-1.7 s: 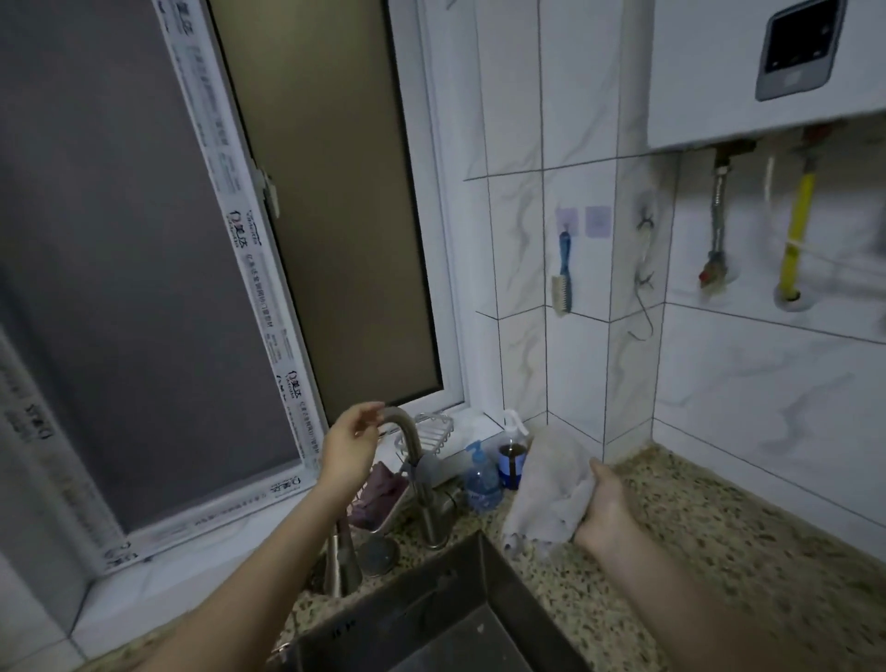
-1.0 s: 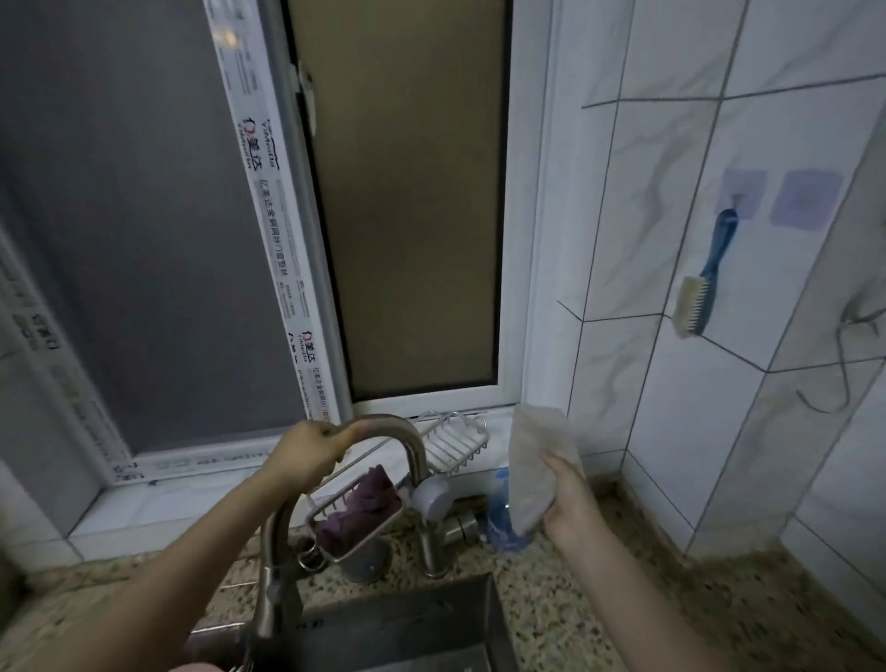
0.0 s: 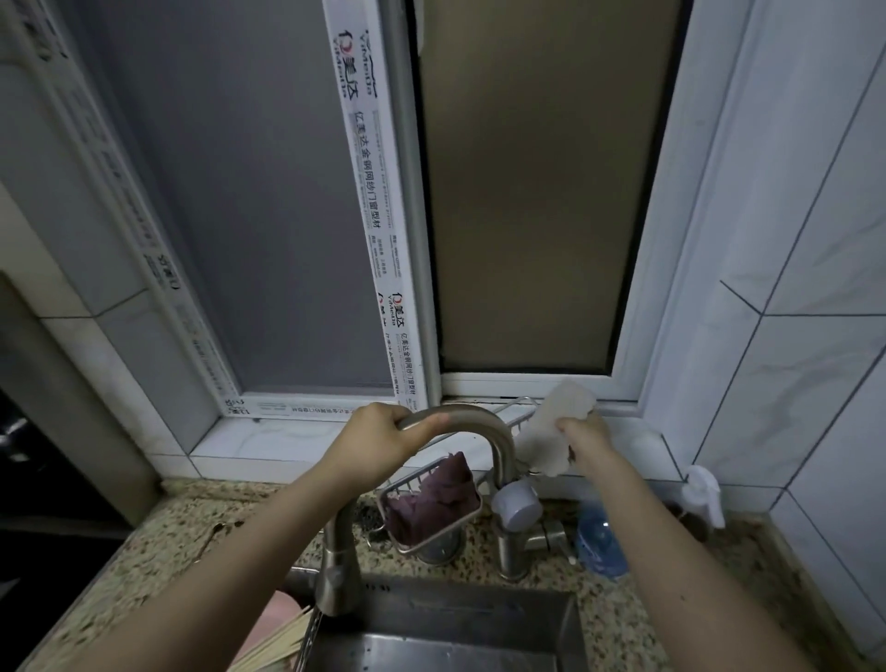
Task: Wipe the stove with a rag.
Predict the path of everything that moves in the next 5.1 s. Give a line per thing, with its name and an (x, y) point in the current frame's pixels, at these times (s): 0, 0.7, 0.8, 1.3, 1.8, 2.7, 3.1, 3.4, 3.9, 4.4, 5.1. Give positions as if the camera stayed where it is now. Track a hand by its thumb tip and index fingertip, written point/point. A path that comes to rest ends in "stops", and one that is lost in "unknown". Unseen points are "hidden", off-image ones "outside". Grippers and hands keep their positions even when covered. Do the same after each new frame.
purple rag: (432, 500) (432, 500) (432, 500) (421, 499) (421, 489) outside outside outside outside hidden outside
left hand: (453, 414)/(407, 444) (448, 411)/(411, 443) (437, 399)/(413, 445) (287, 452)/(329, 436) (165, 528)/(220, 514) outside outside outside outside unknown
right hand: (557, 425)/(563, 423) (547, 441)/(535, 433) (552, 448)/(540, 429) (423, 504)/(417, 483) (427, 480)/(432, 483) outside outside outside outside unknown

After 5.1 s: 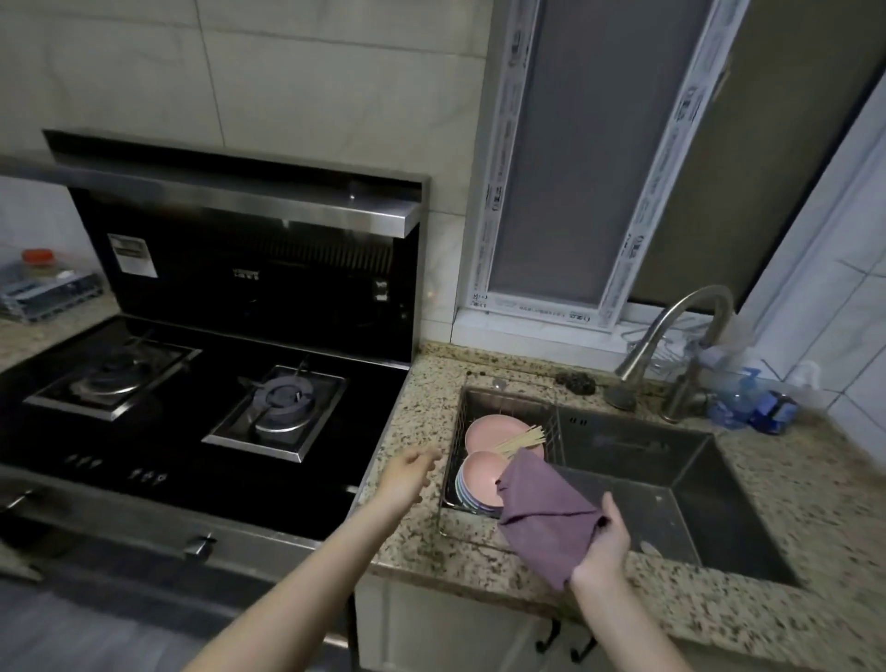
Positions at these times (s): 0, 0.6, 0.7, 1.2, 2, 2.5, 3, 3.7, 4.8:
purple rag: (545, 517) (506, 441) (495, 435) (472, 384) (441, 381) (425, 401) (411, 432) (392, 484) (390, 520)
left hand: (435, 450)/(443, 459) (343, 405)/(361, 413) (336, 392)/(354, 401) (338, 375)/(356, 383) (342, 377)/(362, 385) (335, 379)/(356, 386) (327, 387)/(350, 392) (314, 409)/(342, 414) (310, 450)/(340, 449)
right hand: (600, 486)/(561, 483) (537, 425)/(517, 418) (522, 417)/(503, 414) (486, 375)/(475, 370) (427, 381)/(428, 370) (412, 409)/(402, 394) (399, 448)/(386, 427) (378, 502)/(368, 476) (336, 521)/(361, 492)

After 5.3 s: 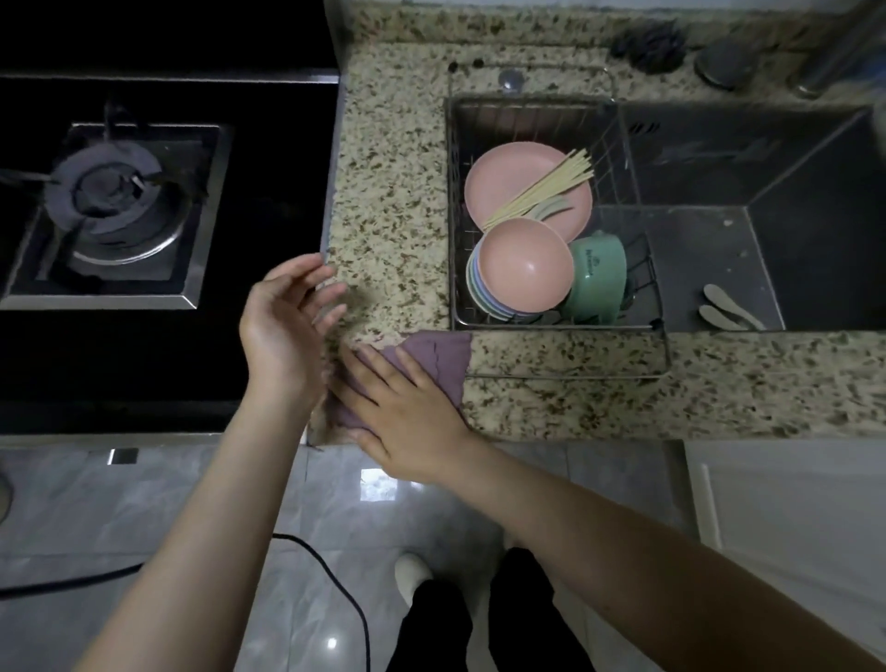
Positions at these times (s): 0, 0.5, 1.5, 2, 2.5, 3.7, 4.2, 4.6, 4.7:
purple rag: (415, 374) (546, 388) (512, 352) (393, 345) (427, 352) (712, 325) (586, 244) (505, 191) (487, 179)
left hand: (287, 278)/(322, 259) (411, 239)/(444, 223) (239, 236)/(268, 202) (206, 289)/(228, 252) (304, 227)/(333, 199) (280, 158)/(347, 118) (34, 258)/(121, 222) outside/(69, 208) outside/(69, 206)
right hand: (353, 427)/(340, 376) (507, 443)/(484, 394) (536, 285)/(526, 266) (327, 392)/(346, 319) (397, 390)/(404, 341) (748, 303)/(715, 285) unknown

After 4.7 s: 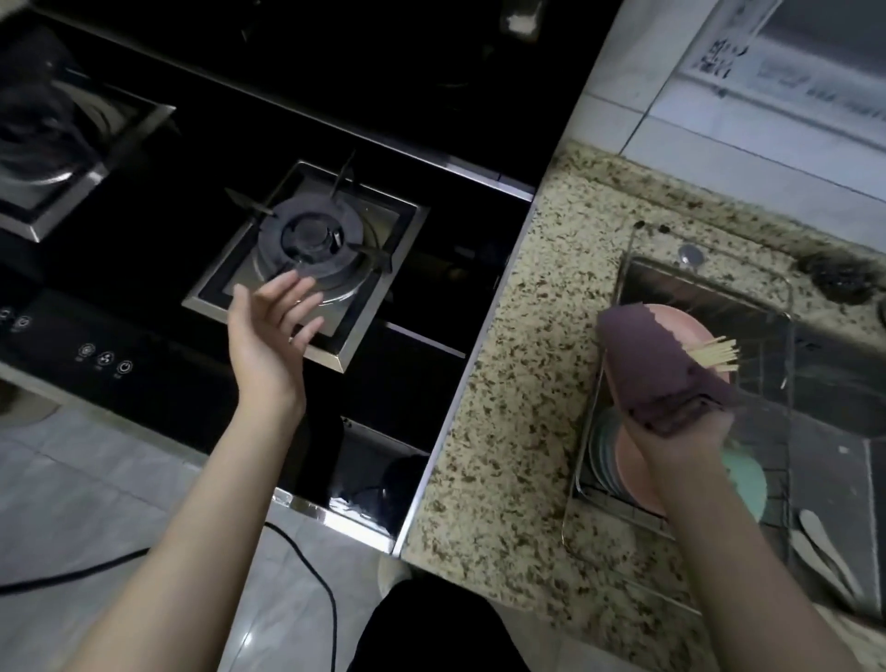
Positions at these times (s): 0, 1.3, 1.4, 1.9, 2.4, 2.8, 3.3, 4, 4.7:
purple rag: (659, 370) (473, 222) (475, 218) (452, 255) (413, 346) (368, 426) (307, 521) (395, 463) (289, 469)
left hand: (241, 288)/(301, 274) (252, 244)/(305, 241) (251, 242)/(305, 238) (260, 241)/(316, 241) (229, 277)/(299, 280) (186, 323)/(265, 321) (145, 299)/(244, 297) (11, 365)/(120, 350) outside
right hand: (697, 377)/(662, 349) (461, 217)/(462, 183) (464, 208)/(463, 176) (457, 247)/(441, 228) (419, 334)/(397, 317) (355, 445)/(350, 396) (303, 543)/(264, 512) (373, 430)/(387, 380) (271, 498)/(308, 449)

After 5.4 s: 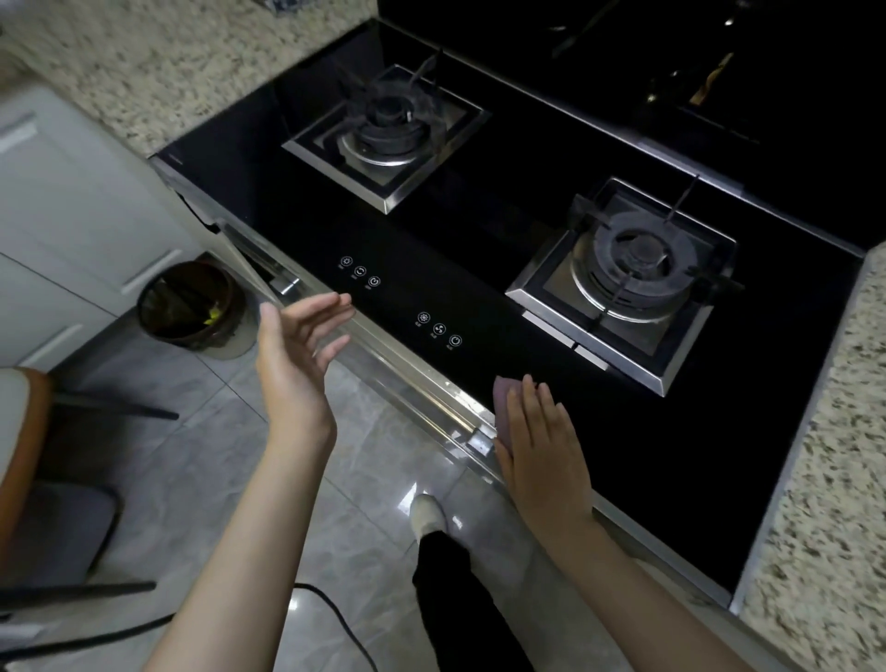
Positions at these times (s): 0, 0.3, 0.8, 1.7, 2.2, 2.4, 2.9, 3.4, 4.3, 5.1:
purple rag: (508, 410) (468, 393) (412, 365) (295, 278) (223, 194) (332, 225) (360, 266) (266, 215) (191, 165) (228, 122)
left hand: (266, 305)/(336, 298) (245, 248)/(313, 246) (235, 172)/(303, 180) (149, 87)/(201, 98) (68, 24)/(124, 28) (103, 15)/(157, 22) (164, 29)/(218, 39) (110, 50)/(160, 58) (3, 19)/(47, 23) outside
right hand: (500, 447)/(525, 392) (471, 425)/(477, 372) (423, 377)/(418, 344) (301, 283)/(284, 247) (211, 150)/(226, 142) (337, 187)/(334, 175) (327, 248)/(369, 238) (241, 201)/(272, 176) (150, 145)/(188, 127) (259, 79)/(280, 84)

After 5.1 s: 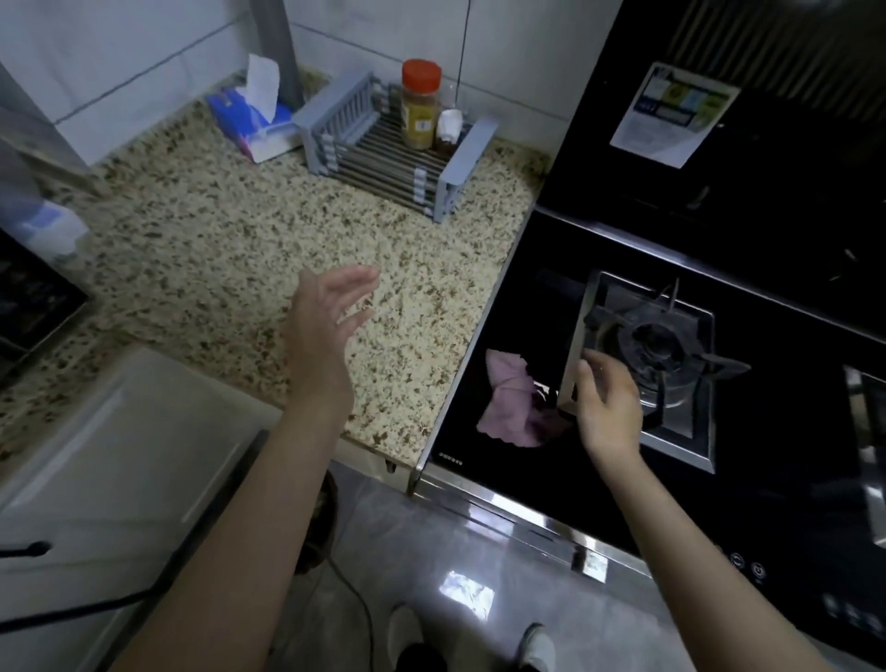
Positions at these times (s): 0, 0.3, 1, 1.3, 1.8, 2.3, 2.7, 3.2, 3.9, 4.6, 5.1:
purple rag: (516, 405) (503, 380) (524, 376) (577, 347) (649, 336) (605, 371) (622, 322) (669, 253) (596, 222) (548, 364) (571, 233)
left hand: (305, 268)/(367, 270) (328, 273)/(385, 281) (489, 334)/(492, 318) (565, 334)/(548, 319) (592, 265)/(594, 250) (527, 282)/(554, 280) (467, 333)/(502, 354) (627, 283)/(589, 214) (568, 247)/(573, 228) (464, 360)/(493, 336) (456, 327)/(476, 305)
right hand: (580, 367)/(582, 358) (483, 408)/(505, 363) (552, 376)/(539, 379) (623, 307)/(613, 318) (690, 262)/(675, 281) (688, 315)/(670, 299) (728, 213)/(707, 203) (692, 148)/(675, 153) (635, 183)/(612, 192) (545, 386)/(538, 362) (616, 227)/(609, 227)

